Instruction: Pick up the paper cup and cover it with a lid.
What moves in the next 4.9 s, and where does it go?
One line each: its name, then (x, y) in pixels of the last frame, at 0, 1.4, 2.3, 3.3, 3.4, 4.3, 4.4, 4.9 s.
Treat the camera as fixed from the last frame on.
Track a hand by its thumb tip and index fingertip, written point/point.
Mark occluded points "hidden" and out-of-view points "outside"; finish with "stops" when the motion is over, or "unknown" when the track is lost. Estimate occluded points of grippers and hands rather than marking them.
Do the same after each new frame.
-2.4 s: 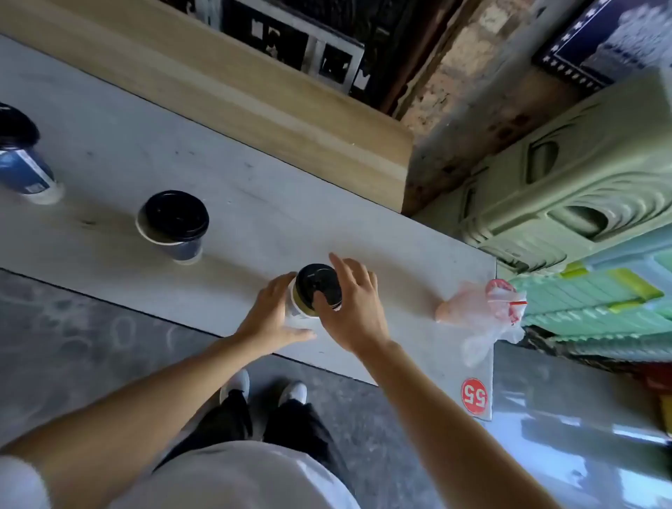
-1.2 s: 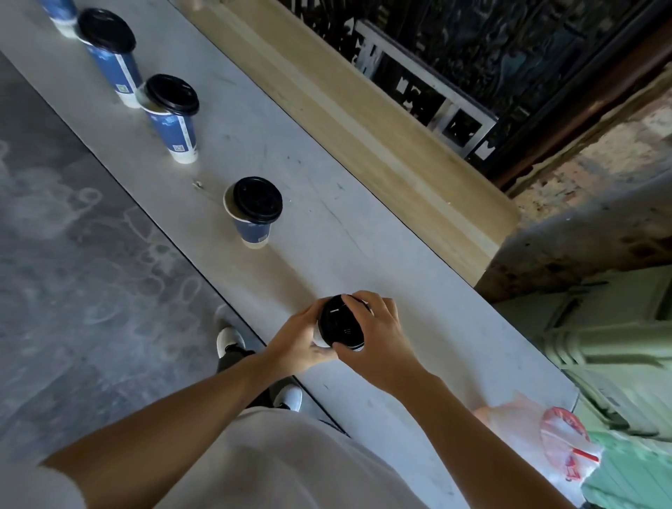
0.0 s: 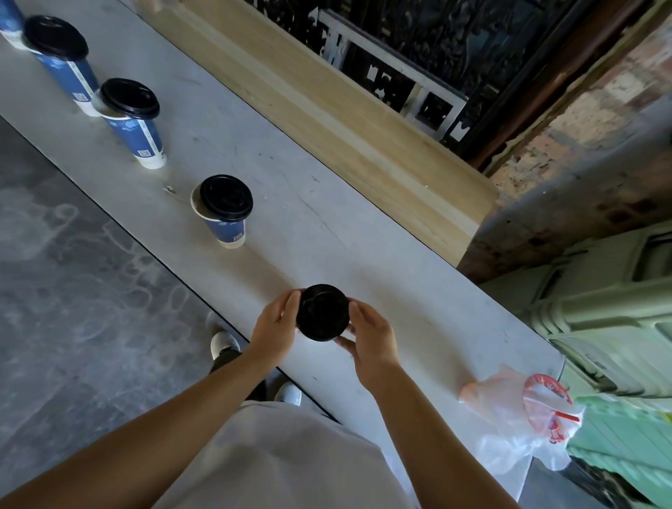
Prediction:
blue paper cup: (320, 321) (318, 322) (316, 320) (316, 320) (316, 320) (320, 306) (320, 306) (324, 299)
black plastic lid: (322, 312) (321, 313) (318, 311) (319, 312) (319, 311) (324, 298) (323, 298) (322, 263)
left hand: (297, 292)/(312, 300) (293, 293)/(301, 299) (296, 287)/(308, 292) (301, 281)/(310, 287) (304, 277)/(310, 284) (297, 282)/(314, 274) (297, 282)/(314, 274) (298, 255)/(312, 270)
right hand: (350, 307)/(337, 303) (348, 308)/(334, 304) (350, 307)/(331, 303) (348, 311)/(332, 306) (346, 312)/(330, 304) (353, 294)/(335, 292) (353, 294)/(335, 292) (332, 286)/(336, 267)

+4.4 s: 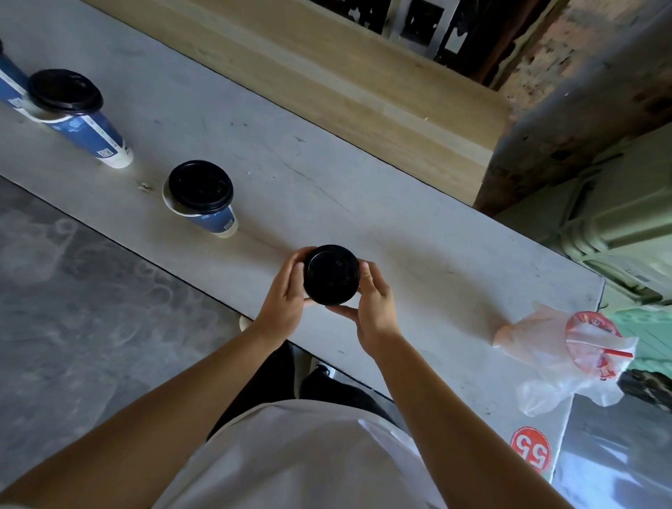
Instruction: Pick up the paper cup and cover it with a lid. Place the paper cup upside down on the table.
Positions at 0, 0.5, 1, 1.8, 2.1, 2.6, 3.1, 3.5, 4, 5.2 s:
blue paper cup: (330, 284) (332, 274) (348, 274) (374, 156) (374, 152) (380, 139) (380, 139) (386, 139) (382, 142) (384, 155)
black plastic lid: (331, 275) (322, 238) (313, 245) (325, 169) (324, 183) (329, 175) (328, 175) (337, 180) (333, 184) (333, 187)
left hand: (299, 264)/(316, 251) (293, 234)/(313, 246) (321, 255)/(330, 260) (318, 270)/(281, 240) (314, 261)/(282, 240) stops
right hand: (362, 264)/(343, 266) (337, 263)/(337, 240) (333, 271)/(338, 232) (357, 181)/(337, 136) (358, 177)/(323, 149) (374, 169)/(332, 142) (378, 173)/(331, 134) (387, 169)/(340, 143) (380, 171)/(331, 148) (371, 181)/(333, 151)

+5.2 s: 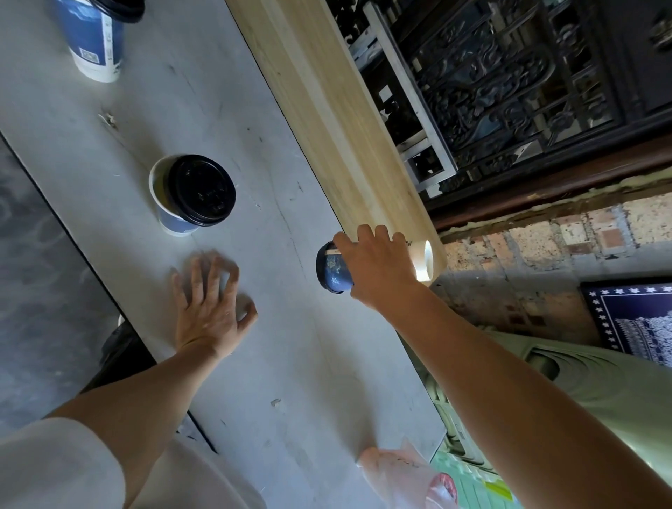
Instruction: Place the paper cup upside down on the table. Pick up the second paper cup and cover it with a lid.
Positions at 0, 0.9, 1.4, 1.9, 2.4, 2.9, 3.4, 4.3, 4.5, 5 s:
blue paper cup: (376, 265) (375, 226) (377, 232) (369, 226) stops
black plastic lid: (324, 268) (408, 215) (408, 224) (398, 219) (391, 213) stops
left hand: (250, 311)/(230, 272) (253, 308)/(229, 273) (254, 308)/(229, 273) (253, 307)/(228, 275) (252, 307)/(227, 272) (248, 307)/(232, 268) (130, 316)/(141, 267) (81, 187)/(109, 172) (136, 216)/(174, 177) (154, 228)/(214, 191)
right hand: (360, 285)/(344, 239) (369, 211)/(393, 221) (392, 222)/(400, 233) (367, 211)/(386, 225) (366, 223)/(375, 229) (315, 302)/(330, 294) (217, 388)/(232, 337) (130, 288)/(168, 276) (122, 291)/(167, 278) (206, 184)/(250, 182)

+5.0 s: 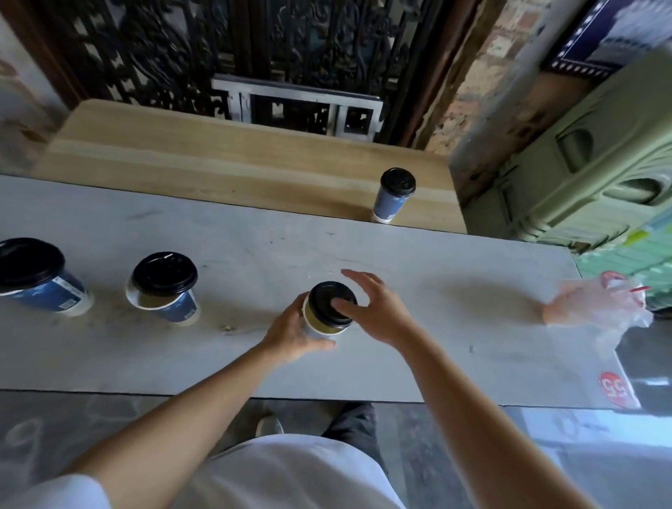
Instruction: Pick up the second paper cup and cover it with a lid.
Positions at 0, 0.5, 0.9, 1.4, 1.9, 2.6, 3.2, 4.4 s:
black plastic lid: (333, 302) (334, 293) (326, 312) (326, 316) (324, 316) (328, 313) (329, 315) (323, 312)
left hand: (338, 346)/(323, 296) (342, 341)/(322, 299) (342, 341)/(323, 300) (340, 341)/(318, 301) (303, 313)/(315, 307) (303, 297)/(318, 300) (305, 296)/(320, 294) (298, 290)/(304, 300)
right hand: (337, 298)/(343, 271) (330, 313)/(326, 268) (324, 327)/(315, 284) (328, 331)/(312, 291) (321, 334)/(311, 292) (351, 305)/(338, 304) (356, 306)/(340, 305) (351, 301)/(335, 304)

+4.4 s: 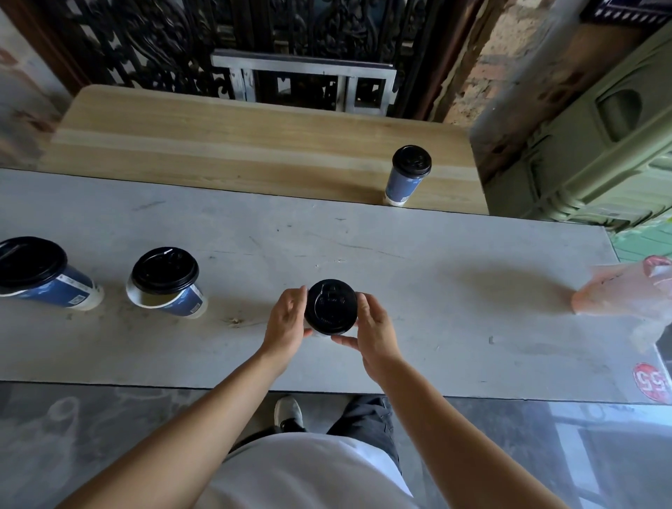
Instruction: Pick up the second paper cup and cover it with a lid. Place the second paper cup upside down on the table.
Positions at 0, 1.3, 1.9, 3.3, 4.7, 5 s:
blue paper cup: (329, 316) (327, 310) (328, 307) (357, 331) (371, 180) (367, 183)
black plastic lid: (331, 306) (330, 298) (332, 297) (327, 307) (349, 227) (348, 231)
left hand: (302, 285)/(310, 294) (299, 282)/(309, 288) (307, 279)/(327, 270) (329, 320)/(335, 323) (296, 323)/(256, 334) (294, 323)/(255, 334)
right hand: (359, 296)/(343, 298) (355, 288)/(339, 287) (356, 286)/(343, 275) (340, 338)/(350, 294) (374, 209)/(338, 204) (368, 212)/(335, 208)

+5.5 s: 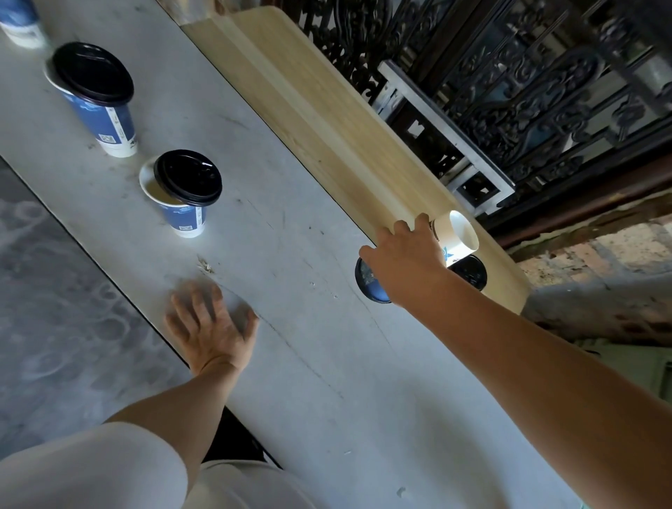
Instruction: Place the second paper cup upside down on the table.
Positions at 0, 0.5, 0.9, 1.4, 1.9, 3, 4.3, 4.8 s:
blue paper cup: (419, 256) (414, 255) (412, 260) (412, 263) (403, 268) (353, 266) (372, 194) (369, 197)
black plastic lid: (366, 280) (360, 280) (358, 283) (359, 286) (353, 288) (322, 258) (389, 179) (388, 185)
left hand: (251, 313)/(211, 291) (251, 313)/(211, 292) (251, 312)/(211, 291) (251, 313)/(212, 291) (252, 312)/(212, 289) (253, 314)/(220, 294) (253, 313)/(224, 287) (252, 314)/(223, 288)
right hand: (401, 282)/(376, 253) (396, 278)/(372, 254) (395, 279)/(371, 256) (397, 280)/(372, 258) (387, 284)/(367, 264) (346, 281)/(347, 245) (364, 195)/(395, 200) (366, 202)/(392, 208)

